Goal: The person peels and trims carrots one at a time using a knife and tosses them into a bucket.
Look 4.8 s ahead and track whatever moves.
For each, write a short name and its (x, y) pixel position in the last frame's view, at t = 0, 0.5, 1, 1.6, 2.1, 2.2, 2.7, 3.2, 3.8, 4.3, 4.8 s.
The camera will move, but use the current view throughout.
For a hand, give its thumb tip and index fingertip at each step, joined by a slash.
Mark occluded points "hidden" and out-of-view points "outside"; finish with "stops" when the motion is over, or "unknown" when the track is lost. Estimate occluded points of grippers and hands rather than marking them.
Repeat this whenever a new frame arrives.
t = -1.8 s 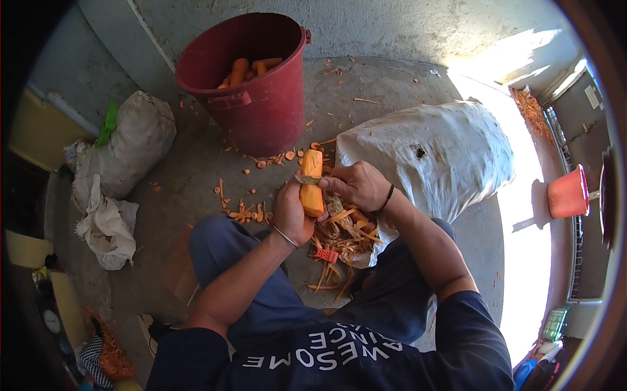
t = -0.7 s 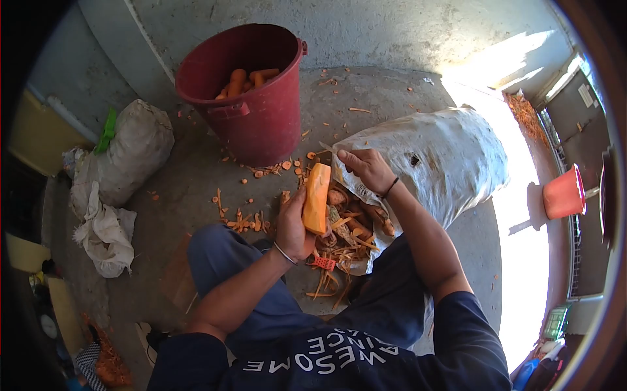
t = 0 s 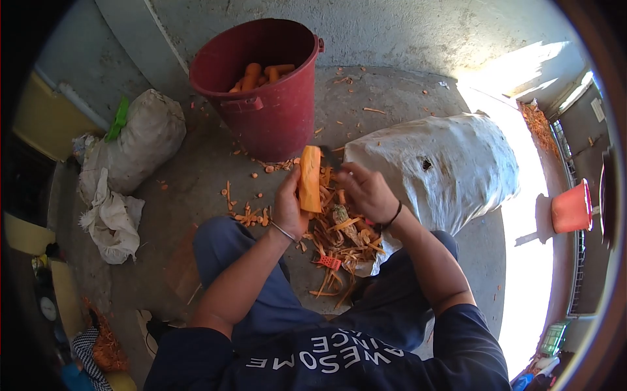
large peeled carrot: (311, 179) (309, 176) (309, 178) (311, 172) (313, 168) (313, 169) (320, 172) (320, 168) (320, 169) (319, 173) (315, 172)
red-handled knife: (341, 172) (339, 175) (332, 182) (331, 179) (340, 171) (342, 171) (355, 171) (340, 178) (340, 180) (333, 182) (328, 185)
left hand: (294, 164)/(311, 163) (293, 162)/(308, 160) (293, 164)/(309, 162) (289, 163)/(306, 160) (291, 155)/(309, 153) (295, 154)/(313, 154) (301, 160)/(311, 155) (309, 164)/(312, 150) (313, 165)/(312, 148) (308, 162)/(313, 154) (301, 158)/(310, 155)
right hand: (342, 172)/(343, 179) (341, 182)/(344, 187) (333, 189)/(338, 196) (332, 185)/(335, 196) (343, 175)/(345, 186) (348, 177)/(349, 185) (353, 175)/(355, 175) (343, 191)/(351, 191) (341, 192)/(349, 193) (336, 194)/(344, 196) (331, 193)/(340, 198)

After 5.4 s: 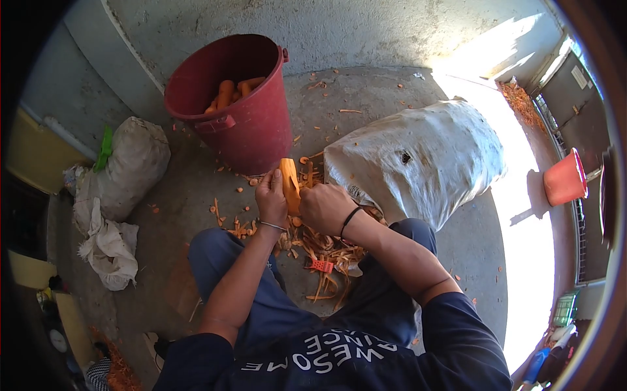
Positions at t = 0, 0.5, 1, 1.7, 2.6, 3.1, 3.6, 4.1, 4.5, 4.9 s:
large peeled carrot: (291, 187) (289, 186) (286, 183) (275, 179) (283, 185) (282, 183) (274, 179) (279, 178) (294, 186) (291, 190)
red-handled knife: (299, 194) (297, 195) (295, 194) (302, 178) (309, 179) (302, 185) (290, 188) (319, 183) (316, 166) (321, 160)
left hand: (274, 168)/(285, 167) (272, 171)/(282, 166) (271, 169)/(275, 162) (257, 158)/(275, 159) (273, 159)/(287, 169) (267, 159)/(283, 167) (250, 165)/(265, 158) (261, 160)/(275, 157) (277, 163)/(291, 164) (279, 166)/(291, 167)
right hand: (307, 208)/(313, 208) (305, 210)/(310, 210) (300, 210)/(309, 208) (302, 178)/(309, 191) (310, 181)/(318, 192) (301, 189)/(306, 200) (288, 188)/(290, 202) (308, 164)/(306, 176) (294, 181)/(310, 173) (307, 171)/(315, 170)

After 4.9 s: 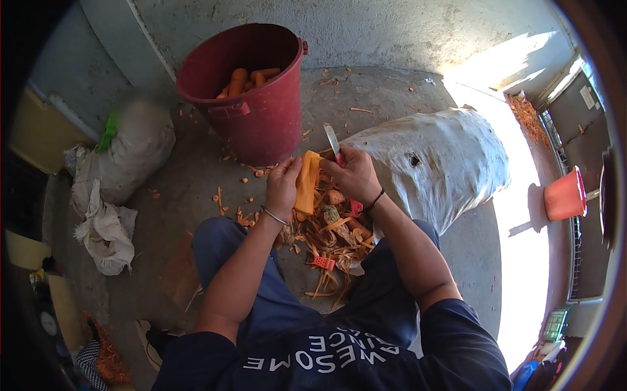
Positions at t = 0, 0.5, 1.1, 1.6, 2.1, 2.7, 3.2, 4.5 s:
large peeled carrot: (307, 183) (306, 183) (298, 178) (302, 182) (309, 181) (322, 183) (322, 188) (309, 180)
red-handled knife: (339, 155) (350, 154) (345, 143) (332, 158) (350, 143) (358, 145) (360, 144) (346, 153)
left hand: (296, 157)/(308, 160) (300, 157)/(317, 164) (282, 151)/(308, 157) (288, 152)/(311, 157) (300, 156)/(314, 154) (333, 183)/(323, 159) (335, 191)/(324, 165) (302, 155)/(312, 173)
right hand: (325, 164)/(331, 164) (336, 159)/(341, 159) (337, 148)/(336, 142) (327, 164)/(330, 157) (342, 143)/(349, 146) (334, 150)/(331, 148) (338, 147)/(341, 150) (328, 145)/(328, 163)

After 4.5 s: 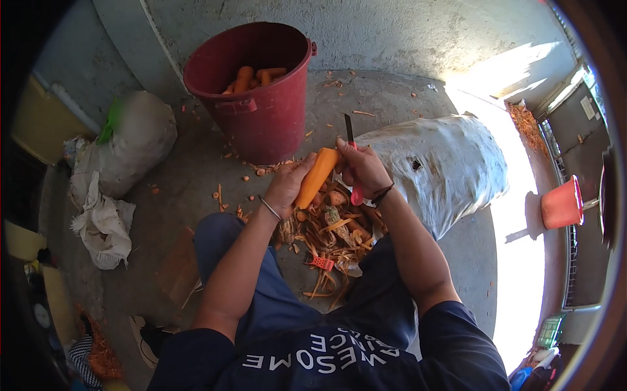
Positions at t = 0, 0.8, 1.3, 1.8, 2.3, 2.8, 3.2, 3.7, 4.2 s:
large peeled carrot: (316, 178) (316, 171) (317, 173) (305, 164) (320, 177) (313, 185) (321, 195) stops
red-handled knife: (354, 152) (338, 159) (360, 143) (355, 145) (361, 146) (352, 176) (356, 166) (354, 180) (358, 179)
left hand: (311, 153)/(320, 171) (305, 153)/(318, 158) (305, 154)/(319, 161) (289, 145)/(319, 155) (305, 149)/(332, 167) (311, 155)/(327, 176) (321, 162)/(333, 183) (317, 163)/(325, 185) (322, 169)/(326, 189)
right hand: (337, 144)/(335, 162) (332, 161)/(348, 165) (356, 139)/(362, 151) (345, 149)/(348, 161) (353, 149)/(357, 156) (350, 183)/(359, 181) (352, 169)/(365, 175) (349, 185)/(356, 184) (352, 178)/(362, 186)

